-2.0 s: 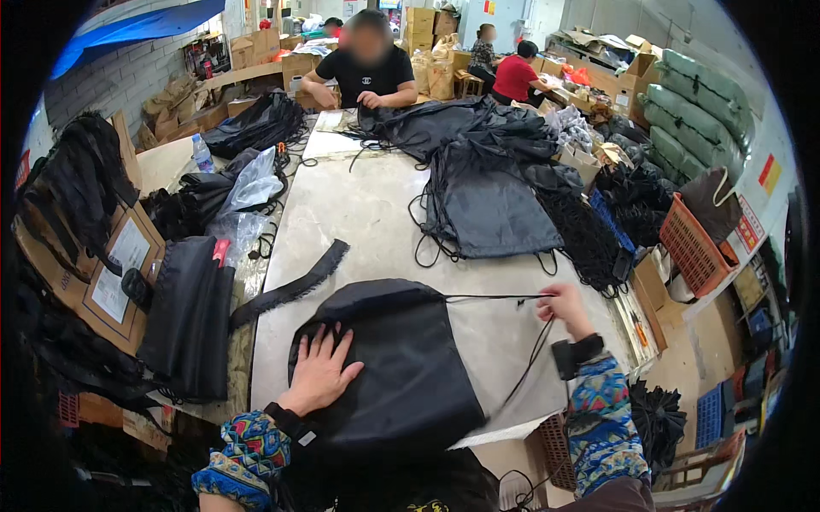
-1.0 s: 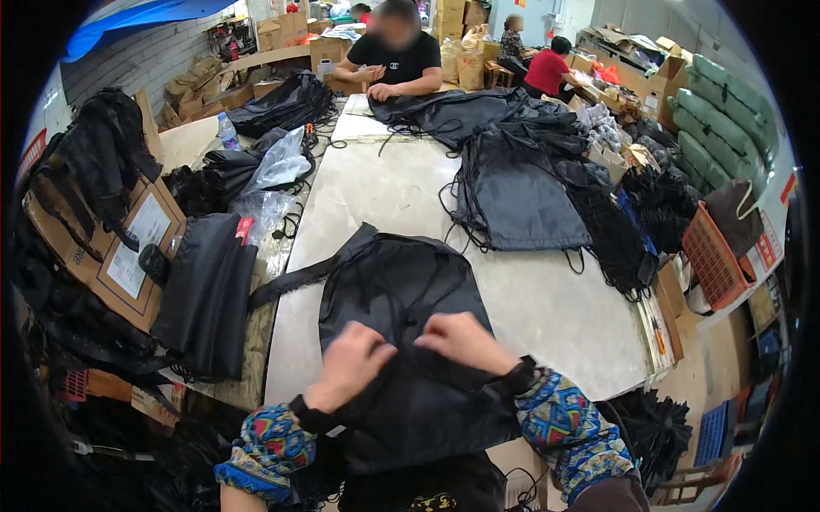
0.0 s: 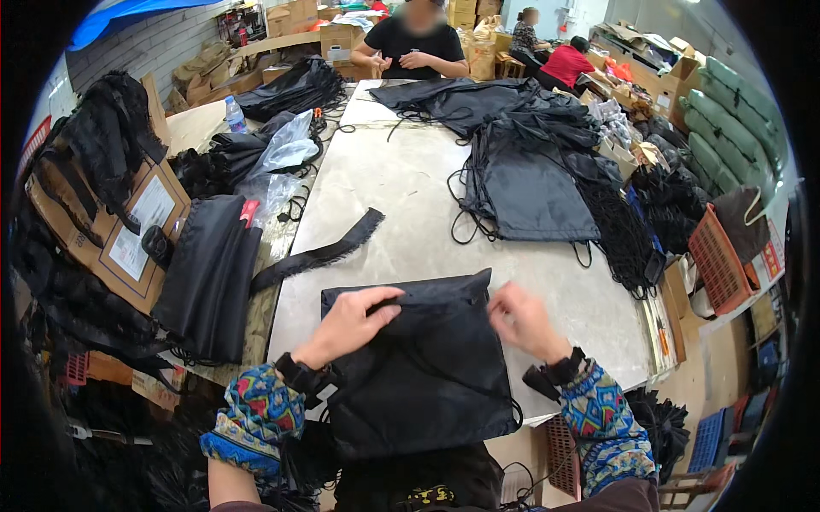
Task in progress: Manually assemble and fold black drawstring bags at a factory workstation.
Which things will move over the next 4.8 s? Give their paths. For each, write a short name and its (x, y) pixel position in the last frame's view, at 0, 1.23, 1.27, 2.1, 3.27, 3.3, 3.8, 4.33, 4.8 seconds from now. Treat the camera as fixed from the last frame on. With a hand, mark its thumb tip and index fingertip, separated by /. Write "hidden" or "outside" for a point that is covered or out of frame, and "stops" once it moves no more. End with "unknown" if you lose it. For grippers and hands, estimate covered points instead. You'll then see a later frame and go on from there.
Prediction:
black drawstring bag: (416, 365) (411, 354) (412, 351) (406, 342) (410, 355) (409, 356) (171, 251) (190, 267) (189, 267)
left hand: (397, 313)/(400, 294) (392, 373)/(419, 359) (393, 370)/(418, 356) (337, 344)/(322, 327) (388, 351)/(374, 331) (389, 353)/(375, 335) (160, 259)/(162, 247) (179, 269)/(174, 262) (170, 269)/(151, 250)
right hand: (492, 311)/(485, 296) (478, 363)/(470, 359) (474, 351)/(470, 351) (472, 306)/(477, 309) (457, 332)/(463, 299) (464, 327)/(469, 297) (475, 320)/(476, 303) stops

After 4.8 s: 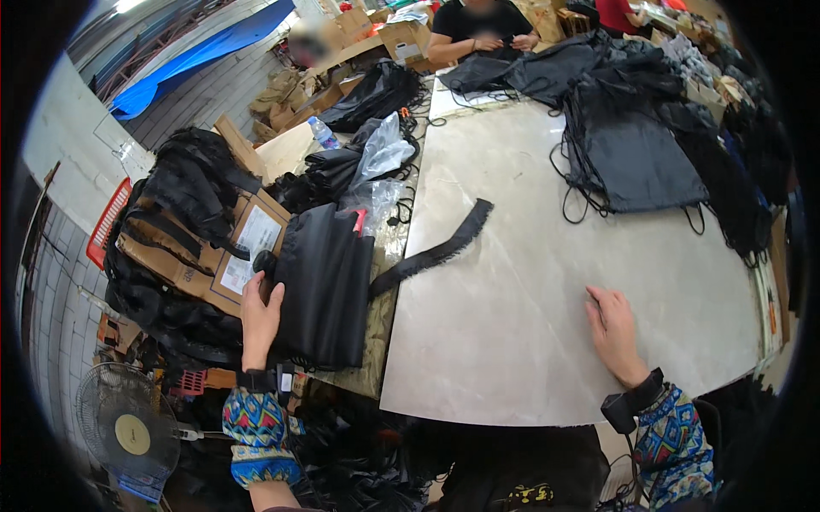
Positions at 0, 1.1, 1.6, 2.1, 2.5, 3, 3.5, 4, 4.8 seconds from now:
black drawstring bag: (633, 156) (650, 166) (601, 343) (568, 373) (592, 343) (557, 351) (540, 326) (561, 323) (557, 311)
left hand: (282, 288)/(261, 274) (434, 368)/(424, 320) (543, 416)/(544, 397) (482, 320)/(477, 315) (313, 356)/(316, 359) (561, 339)/(554, 310) (531, 328)/(520, 290) (507, 340)/(501, 323) (467, 265)/(464, 258)
right hand: (591, 309)/(591, 291) (605, 238)/(624, 223) (572, 326)/(580, 289) (541, 339)/(551, 286) (570, 309)/(587, 261) (571, 277)/(576, 256) (693, 274)/(692, 279) (592, 328)/(609, 306) (615, 236)/(617, 226)

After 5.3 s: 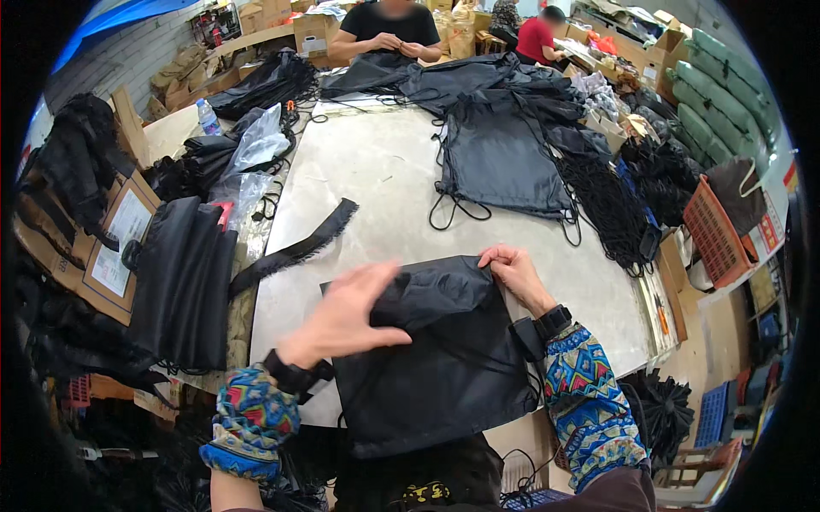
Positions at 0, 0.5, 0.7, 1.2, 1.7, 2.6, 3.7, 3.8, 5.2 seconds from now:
black drawstring bag: (433, 356) (424, 358) (423, 360) (427, 382) (410, 357) (419, 340) (409, 347) (386, 354) (153, 273)
left hand: (393, 312)/(387, 263) (386, 286)/(391, 262) (393, 325)/(415, 298) (403, 386)/(424, 363) (334, 346)/(360, 330) (442, 369)/(439, 332) (406, 333)/(397, 315) (372, 338)/(359, 320) (157, 261)/(152, 251)
right hand: (491, 266)/(483, 261) (430, 351)/(417, 339) (443, 348)/(434, 335) (529, 420)/(509, 405) (493, 337)/(493, 343) (499, 327)/(499, 331) (457, 345)/(461, 315) (481, 338)/(484, 313) (448, 284)/(447, 271)

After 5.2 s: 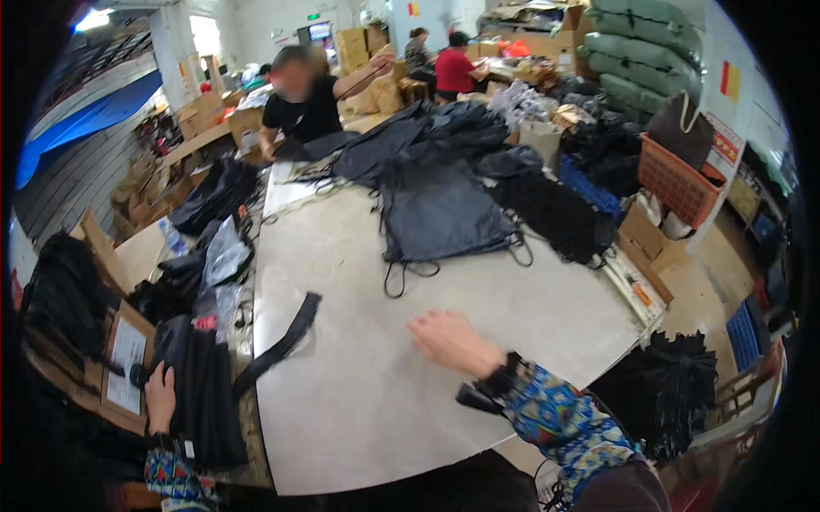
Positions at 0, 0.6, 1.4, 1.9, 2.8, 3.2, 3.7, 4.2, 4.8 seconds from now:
black drawstring bag: (443, 214) (430, 326) (433, 419) (420, 402) (417, 393) (409, 378) (405, 378) (410, 404) (406, 407)
left hand: (168, 371)/(161, 362) (336, 395)/(335, 370) (314, 414)/(319, 417) (250, 475)/(252, 472) (392, 403)/(372, 367) (370, 366)/(357, 342) (348, 360)/(336, 351) (317, 364)/(319, 354) (377, 349)/(378, 326)
right hand: (428, 339)/(423, 327) (437, 405)/(441, 387) (405, 386)/(404, 349) (404, 360)/(411, 323) (563, 289)/(565, 286) (452, 351)/(462, 344) (444, 333)/(451, 324) (461, 309)/(457, 307) (454, 389)/(413, 378)

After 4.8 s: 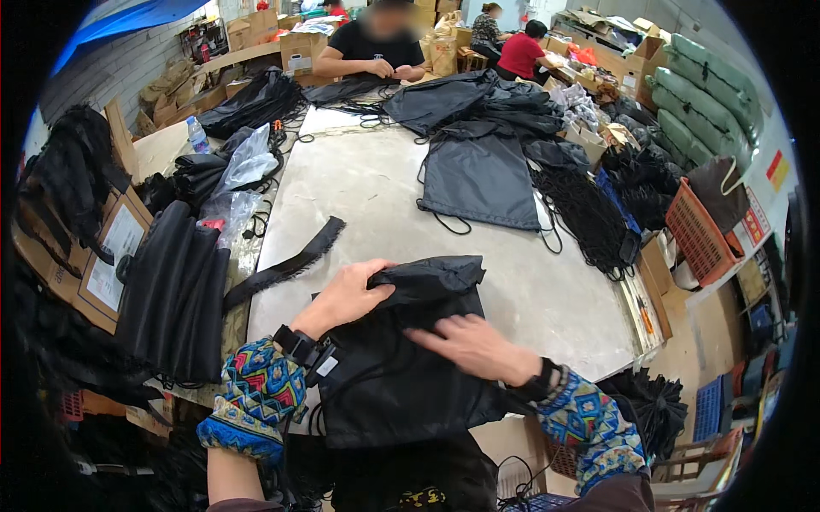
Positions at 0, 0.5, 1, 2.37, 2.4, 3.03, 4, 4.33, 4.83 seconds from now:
left hand: (392, 289)/(398, 266) (384, 339)/(414, 322) (396, 341)/(408, 321) (399, 324)/(423, 291) (401, 328)/(428, 294) (400, 337)/(430, 308) (401, 350)/(429, 331) (400, 337)/(424, 315) (402, 346)/(420, 320)
right hand: (454, 351)/(417, 330) (465, 364)/(449, 340) (497, 435)/(474, 397) (441, 362)/(437, 353) (441, 363)/(437, 354) (426, 382)/(423, 374) (415, 425)/(396, 405) (432, 377)/(424, 366) (452, 363)/(447, 355)

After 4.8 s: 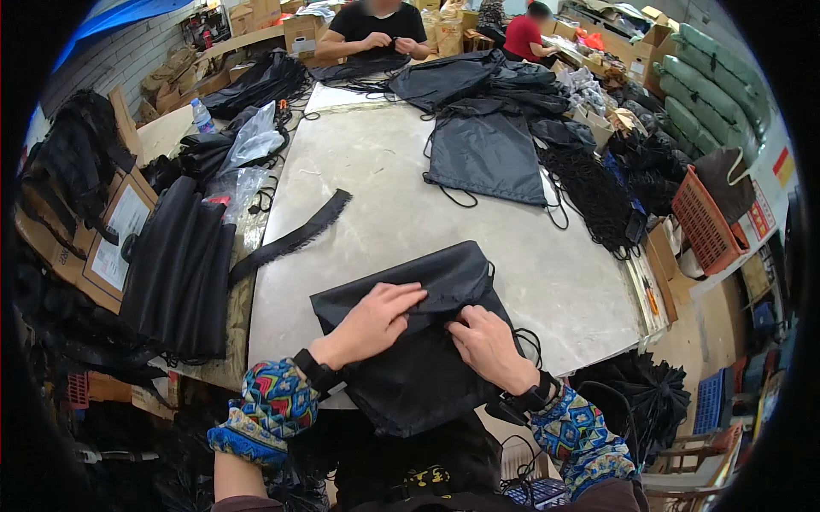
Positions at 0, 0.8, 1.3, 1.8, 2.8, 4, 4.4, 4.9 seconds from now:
black drawstring bag: (416, 338) (425, 349) (418, 345) (409, 339) (404, 333) (293, 248) (295, 236) (299, 235)
black drawstring bag: (486, 156) (486, 156) (486, 156) (486, 156) (486, 156) (486, 156) (486, 156) (468, 203)
left hand: (404, 320)/(423, 293) (417, 360)/(436, 339) (400, 380)/(421, 365) (340, 383)/(345, 365) (431, 353)/(425, 315) (274, 250)/(272, 245) (305, 267)/(292, 240) (327, 268)/(316, 237)
right hand: (455, 338)/(451, 329) (521, 395)/(501, 365) (489, 352)/(482, 344) (487, 320)/(487, 327) (474, 314)/(481, 291) (313, 275)/(309, 233) (314, 252)/(310, 227) (450, 291)/(454, 263)

